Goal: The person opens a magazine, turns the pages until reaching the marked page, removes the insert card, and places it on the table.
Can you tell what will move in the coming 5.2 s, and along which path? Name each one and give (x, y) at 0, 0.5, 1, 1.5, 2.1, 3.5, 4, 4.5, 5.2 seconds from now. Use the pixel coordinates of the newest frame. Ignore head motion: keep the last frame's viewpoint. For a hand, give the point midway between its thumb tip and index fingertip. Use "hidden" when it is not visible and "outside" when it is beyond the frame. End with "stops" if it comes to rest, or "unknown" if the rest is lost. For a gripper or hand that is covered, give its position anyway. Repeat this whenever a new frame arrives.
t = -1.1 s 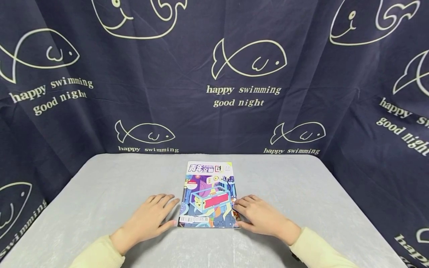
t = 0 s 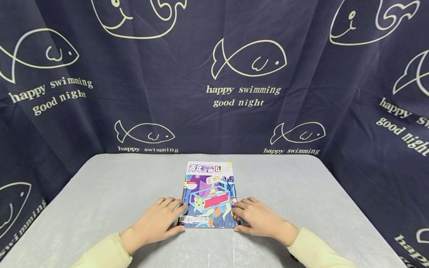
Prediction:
right hand: (238, 222) (239, 221) (240, 220) (239, 212) (235, 204) (233, 195) (234, 192) (233, 201) (233, 212)

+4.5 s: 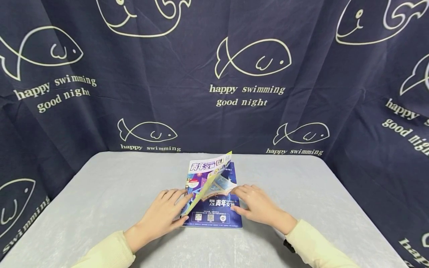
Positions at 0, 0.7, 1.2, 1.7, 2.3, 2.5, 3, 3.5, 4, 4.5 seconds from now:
colorful magazine: (210, 193) (209, 192) (208, 191) (205, 191) (202, 190) (199, 189) (193, 189) (187, 190) stops
left hand: (194, 206) (188, 203) (187, 204) (188, 204) (187, 205) (186, 206) (184, 209) (182, 211) (183, 213) (184, 214)
right hand: (235, 201) (235, 212) (234, 216) (235, 219) (236, 221) stops

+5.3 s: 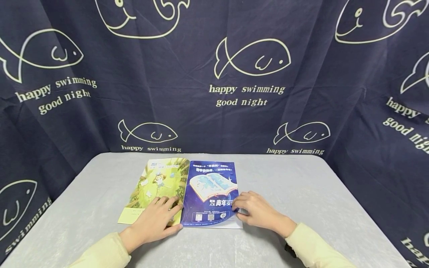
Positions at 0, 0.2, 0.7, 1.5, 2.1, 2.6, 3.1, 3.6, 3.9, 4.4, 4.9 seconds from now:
left hand: (186, 216) (187, 217) (190, 217) (193, 216) (192, 214) (191, 213) (190, 212) (188, 209) (187, 207) (183, 203) (183, 202)
right hand: (238, 214) (237, 213) (235, 206) (232, 201) (232, 201) (233, 193) (233, 194) (233, 202) (232, 206) (233, 211) (233, 213)

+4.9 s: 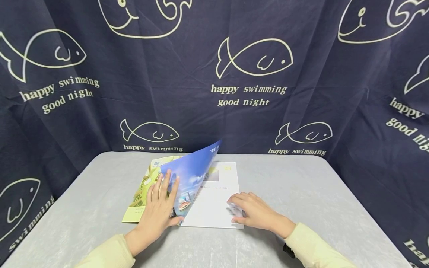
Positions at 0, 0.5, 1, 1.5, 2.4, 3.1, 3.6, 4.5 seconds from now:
left hand: (184, 201) (190, 209) (188, 213) (186, 214) (185, 217) (186, 217) (187, 216) (190, 218)
right hand: (235, 213) (236, 221) (238, 224) (239, 225) (241, 221) (241, 219) (240, 214) (235, 204)

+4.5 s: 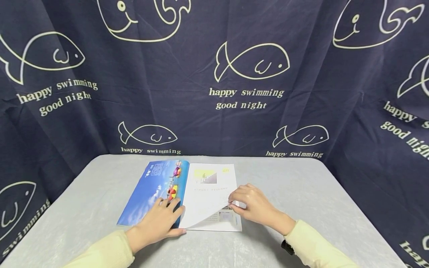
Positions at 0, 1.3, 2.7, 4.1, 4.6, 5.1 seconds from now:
left hand: (188, 220) (188, 217) (186, 210) stops
right hand: (233, 206) (235, 196) (233, 215) (234, 221) (235, 221) (234, 224)

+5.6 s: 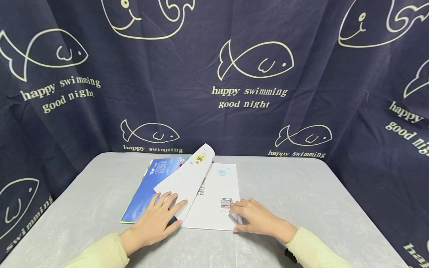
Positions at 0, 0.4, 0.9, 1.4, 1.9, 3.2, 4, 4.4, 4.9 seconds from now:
right hand: (236, 225) (236, 226) (238, 227) (239, 226) (240, 223) (236, 213) (234, 206) (233, 206) (234, 200)

